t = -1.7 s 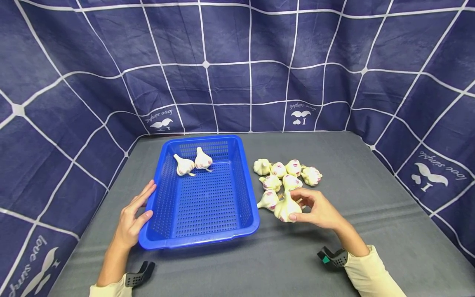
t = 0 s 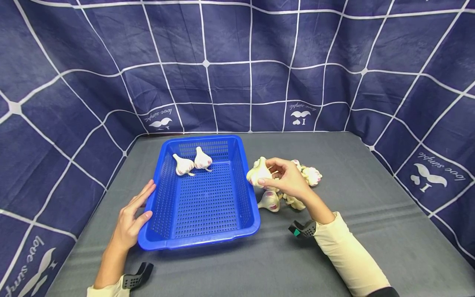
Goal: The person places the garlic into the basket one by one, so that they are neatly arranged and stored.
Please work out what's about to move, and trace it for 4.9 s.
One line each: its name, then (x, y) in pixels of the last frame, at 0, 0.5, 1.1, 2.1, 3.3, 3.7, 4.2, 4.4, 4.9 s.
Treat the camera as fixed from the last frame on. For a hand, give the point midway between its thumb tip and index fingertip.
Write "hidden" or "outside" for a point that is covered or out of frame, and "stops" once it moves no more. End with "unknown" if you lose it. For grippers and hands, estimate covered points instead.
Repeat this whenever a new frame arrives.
white garlic bulb: (259, 175) (248, 166) (235, 157) (216, 151) (214, 156) (217, 157) stops
right hand: (260, 175) (248, 167) (234, 156) (212, 151) (212, 156) (214, 159) stops

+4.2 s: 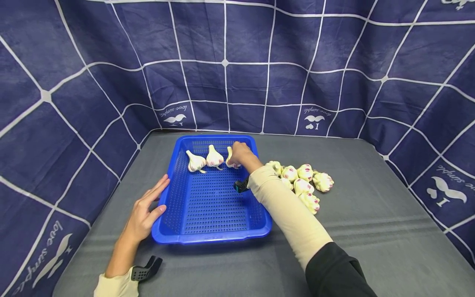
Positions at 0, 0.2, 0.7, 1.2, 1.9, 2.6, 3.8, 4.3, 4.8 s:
right hand: (228, 160) (227, 160) (227, 160) (226, 159) (229, 148) (237, 147) (277, 154) (286, 169) (283, 185)

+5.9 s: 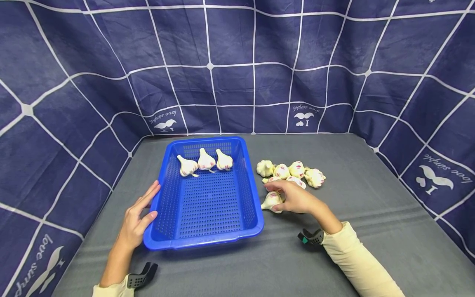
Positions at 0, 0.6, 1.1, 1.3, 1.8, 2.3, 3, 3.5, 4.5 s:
white garlic bulb: (273, 202) (273, 202) (275, 200) (277, 198) (281, 191) (280, 184) (275, 180) (265, 176) (243, 168)
right hand: (267, 200) (268, 204) (272, 203) (274, 201) (278, 192) (277, 186) (272, 182) (263, 177) (240, 167)

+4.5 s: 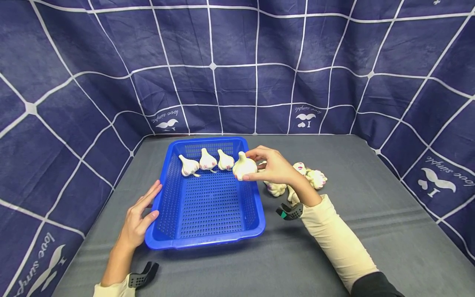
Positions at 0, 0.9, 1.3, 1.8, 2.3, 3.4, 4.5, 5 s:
white garlic bulb: (245, 168) (221, 166) (208, 164) (197, 158) (192, 160) (194, 171) (191, 180) (189, 181)
right hand: (241, 168) (217, 165) (203, 164) (191, 157) (185, 160) (188, 174) (187, 184) (186, 185)

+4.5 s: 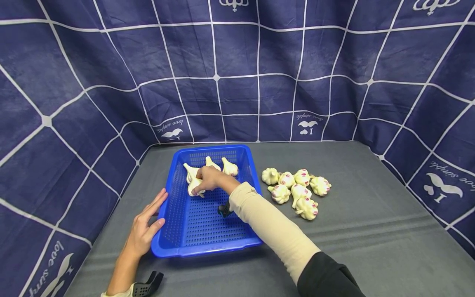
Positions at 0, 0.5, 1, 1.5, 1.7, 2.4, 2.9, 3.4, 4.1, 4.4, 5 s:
right hand: (192, 191) (191, 191) (190, 186) (196, 172) (203, 168) (245, 170) (268, 177) (288, 183) (307, 196) (308, 203) (309, 212)

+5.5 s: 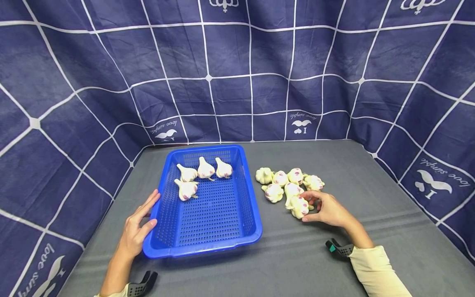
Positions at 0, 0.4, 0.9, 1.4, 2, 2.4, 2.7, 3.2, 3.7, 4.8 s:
white garlic bulb: (299, 207) (301, 210) (303, 212) (302, 211) (295, 200) (291, 197) (284, 193) (274, 189) (262, 181) (238, 172)
right hand: (301, 211) (301, 213) (302, 216) (301, 215) (292, 205) (288, 203) (282, 199) (273, 194) (259, 187) (235, 177)

